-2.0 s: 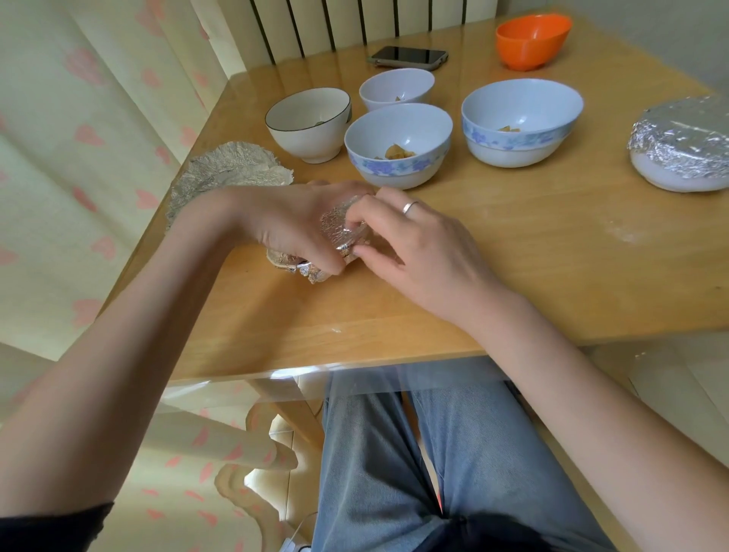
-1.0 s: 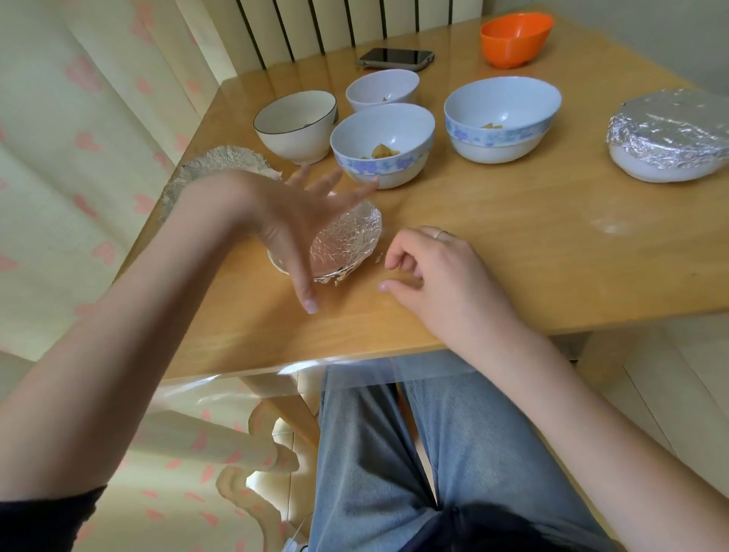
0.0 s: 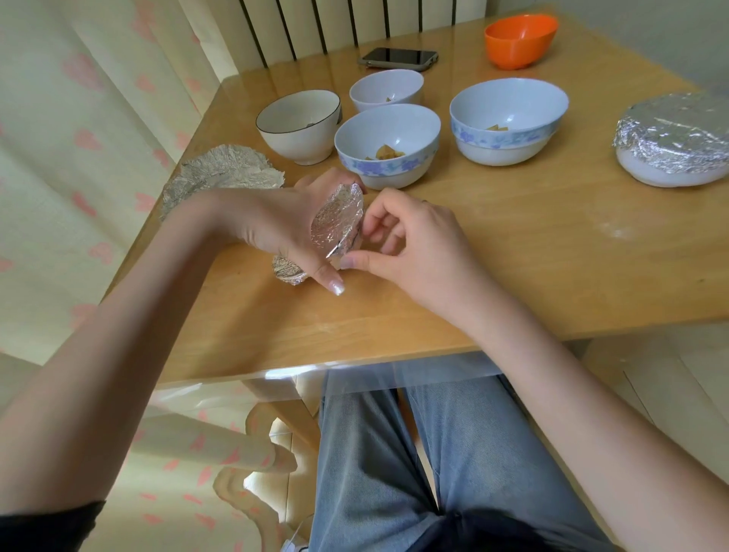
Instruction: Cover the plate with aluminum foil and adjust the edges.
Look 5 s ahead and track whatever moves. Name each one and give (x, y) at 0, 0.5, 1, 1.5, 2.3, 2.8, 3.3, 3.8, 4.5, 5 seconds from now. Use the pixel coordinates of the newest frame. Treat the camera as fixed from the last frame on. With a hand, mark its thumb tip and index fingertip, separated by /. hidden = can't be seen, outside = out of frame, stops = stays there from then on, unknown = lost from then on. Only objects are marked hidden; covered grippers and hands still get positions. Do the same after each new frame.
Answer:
small white plate: (322, 240) (323, 240) (321, 241) (322, 241) (324, 243) (337, 250) (334, 248) (320, 249) stops
smaller aluminum foil sheet: (327, 231) (328, 232) (325, 234) (325, 234) (326, 238) (347, 247) (339, 243) (316, 244) stops
left hand: (343, 298)/(370, 187) (348, 294)/(377, 188) (328, 303)/(371, 203) (325, 299)/(376, 195) (320, 307)/(377, 200) (350, 320)/(399, 208) (322, 308)/(389, 213) (324, 317)/(345, 201) (323, 313)/(345, 198) (323, 311)/(346, 197)
right hand: (333, 261)/(366, 235) (336, 250)/(371, 238) (337, 247)/(362, 227) (338, 263)/(353, 209) (366, 264)/(388, 212) (405, 293)/(408, 229) (357, 278)/(378, 226) (337, 210)/(340, 216) (328, 239)/(344, 222) (337, 243)/(352, 222)

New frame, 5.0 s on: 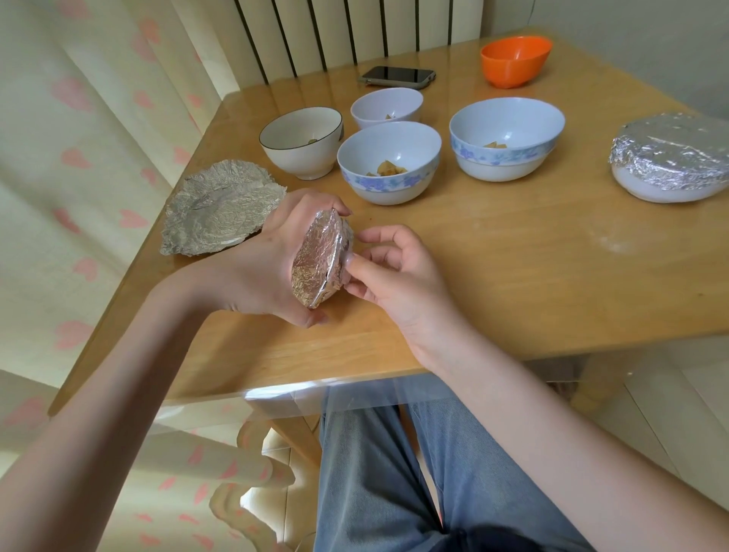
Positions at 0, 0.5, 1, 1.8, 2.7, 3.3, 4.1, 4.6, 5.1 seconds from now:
small white plate: (320, 264) (318, 264) (319, 265) (319, 265) (321, 263) (328, 266) (340, 265) (317, 260) (312, 262)
smaller aluminum foil sheet: (318, 258) (317, 259) (318, 259) (319, 259) (321, 256) (339, 257) (355, 260) (310, 251) (307, 255)
left hand: (328, 327)/(351, 213) (328, 328)/(350, 213) (326, 328)/(350, 213) (328, 326)/(352, 215) (333, 323)/(362, 209) (358, 307)/(368, 214) (364, 319)/(403, 227) (332, 300)/(342, 213) (328, 305)/(325, 218)
right hand: (341, 258)/(356, 238) (359, 263)/(359, 255) (339, 254)/(340, 250) (348, 256)/(350, 262) (359, 229)/(336, 244) (352, 327)/(347, 242) (364, 287)/(356, 221) (359, 272)/(352, 220) (349, 293)/(327, 222)

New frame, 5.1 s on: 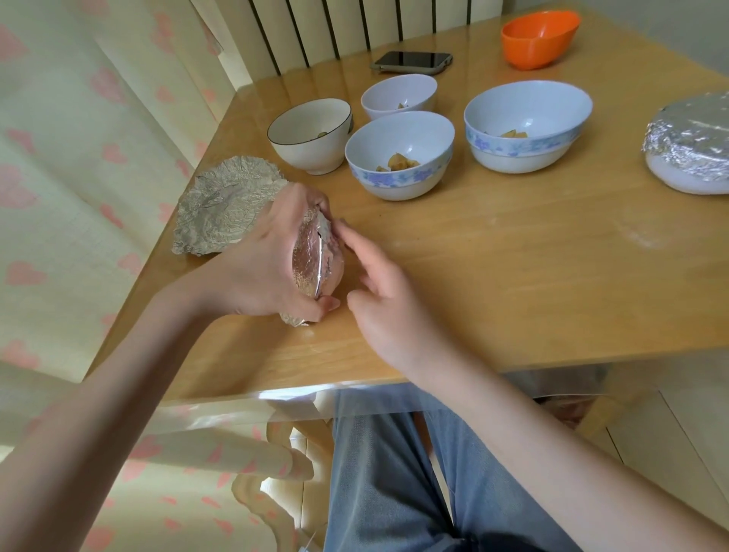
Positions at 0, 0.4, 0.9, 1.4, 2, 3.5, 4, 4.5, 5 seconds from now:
small white plate: (316, 264) (316, 261) (316, 257) (313, 258) (306, 258) (290, 281) (288, 280) (283, 278) (282, 274)
smaller aluminum foil sheet: (311, 256) (310, 253) (313, 247) (311, 247) (309, 246) (294, 275) (293, 273) (288, 273) (287, 269)
left hand: (331, 309)/(330, 217) (332, 304)/(330, 212) (335, 291)/(329, 212) (337, 292)/(322, 216) (338, 285)/(326, 212) (302, 351)/(351, 246) (303, 343)/(353, 241) (310, 331)/(352, 230) (305, 325)/(346, 221)
right hand: (355, 295)/(332, 222) (349, 296)/(337, 205) (346, 314)/(337, 233) (370, 280)/(355, 221) (385, 268)/(361, 227) (331, 261)/(332, 258) (333, 256)/(338, 251) (335, 255)/(335, 236) (330, 301)/(326, 226)

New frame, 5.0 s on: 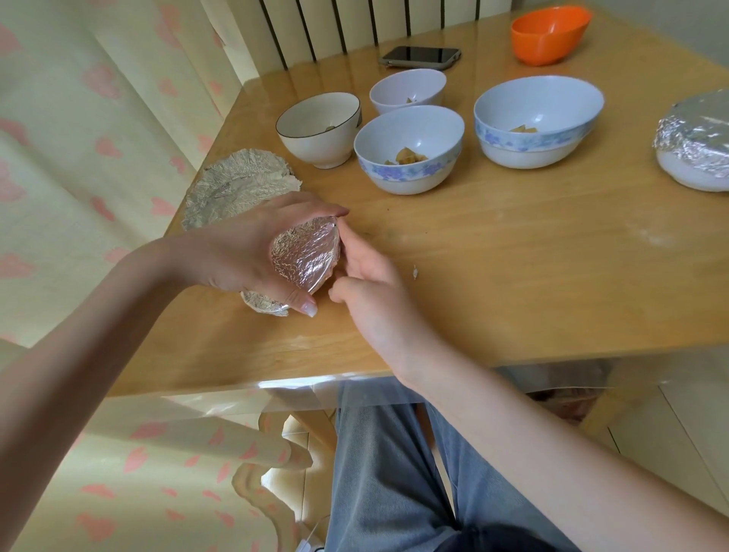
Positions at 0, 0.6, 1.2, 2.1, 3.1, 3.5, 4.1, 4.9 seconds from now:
small white plate: (293, 264) (287, 261) (283, 261) (287, 261) (290, 261) (297, 258) (304, 260) (305, 253)
smaller aluminum foil sheet: (297, 259) (282, 252) (279, 252) (289, 253) (292, 258) (297, 255) (312, 258) (315, 249)
left hand: (315, 315)/(356, 213) (299, 319)/(327, 218) (298, 313)/(319, 225) (306, 310)/(332, 221) (339, 308)/(339, 220) (340, 291)/(347, 176) (302, 310)/(352, 221) (312, 301)/(345, 207)
right hand: (338, 292)/(336, 218) (331, 251)/(328, 238) (340, 266)/(330, 267) (309, 293)/(322, 215) (337, 276)/(363, 210) (352, 298)/(356, 235) (331, 273)/(341, 261) (353, 236)/(361, 234)

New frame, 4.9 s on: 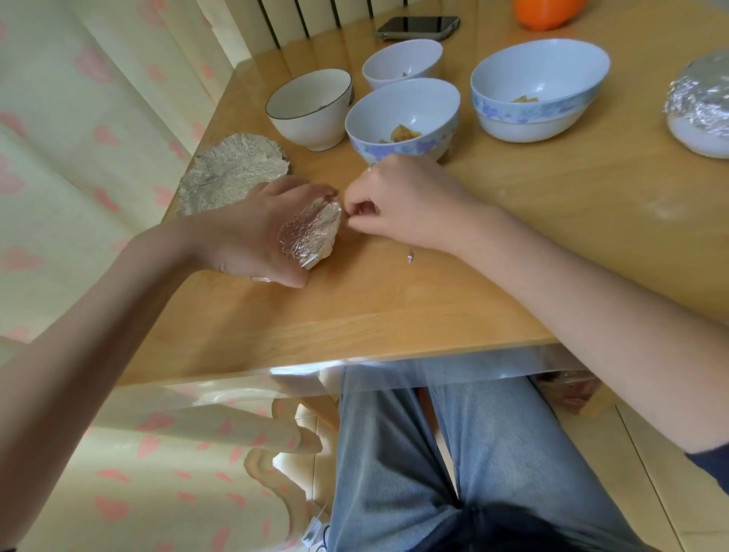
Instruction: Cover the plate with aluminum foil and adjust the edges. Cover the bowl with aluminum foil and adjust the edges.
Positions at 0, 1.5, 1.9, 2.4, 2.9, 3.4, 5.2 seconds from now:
small white plate: (296, 239) (287, 228) (298, 230) (302, 243) (294, 246) (294, 244) (649, 54)
smaller aluminum foil sheet: (305, 234) (297, 222) (309, 226) (310, 239) (293, 242) (293, 240) (650, 45)
left hand: (303, 287)/(337, 190) (316, 268)/(333, 183) (330, 305)/(335, 154) (315, 288)/(352, 181) (193, 217)/(241, 204) (215, 227)/(246, 205) outside/(567, 22)
right hand: (345, 220)/(353, 218) (326, 212)/(336, 210) (359, 239)/(360, 236) (316, 259)/(347, 259) (321, 172)/(307, 171) (322, 180)/(299, 182) outside

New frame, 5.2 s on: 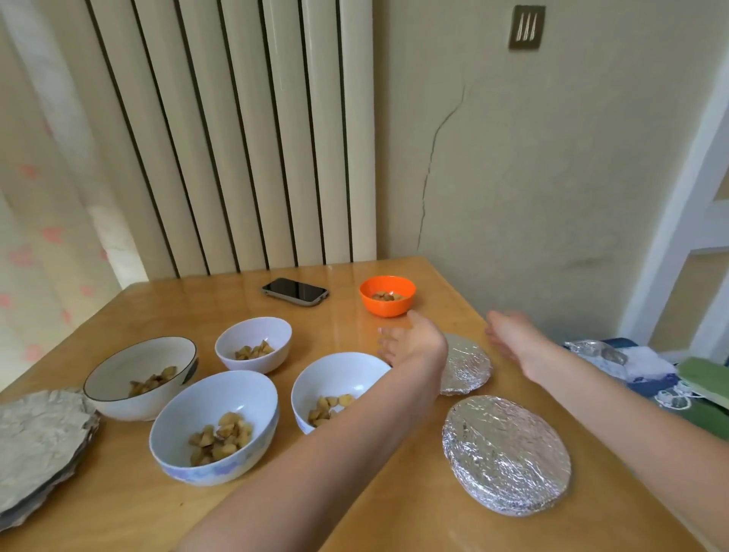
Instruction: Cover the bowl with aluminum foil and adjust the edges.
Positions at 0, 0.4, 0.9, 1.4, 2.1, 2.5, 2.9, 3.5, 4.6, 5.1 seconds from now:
orange bowl: (387, 296) (382, 291) (340, 321) (319, 342) stops
crinkled round aluminum foil sheet: (34, 446) (34, 446) (34, 446) outside outside (53, 493) (270, 424) (245, 482) outside (230, 531)
bowl with blue floral band: (215, 427) (215, 427) (215, 427) (215, 427) (215, 427) (215, 427) (215, 427) (142, 518) hidden hidden
left hand: (406, 315)/(383, 334) (366, 287)/(358, 281) (241, 316)/(253, 311) (9, 422)/(24, 411) outside outside (89, 440)/(111, 463) (95, 525)/outside outside/(142, 455) outside/(136, 460)
right hand: (484, 314)/(481, 322) (382, 310)/(374, 302) (356, 335)/(359, 336) (310, 288)/(286, 301) outside/(28, 425) (6, 487)/(36, 479) (276, 376)/(274, 395) (246, 427)/(233, 443) (128, 527)/(152, 464) (152, 522)/(176, 457)

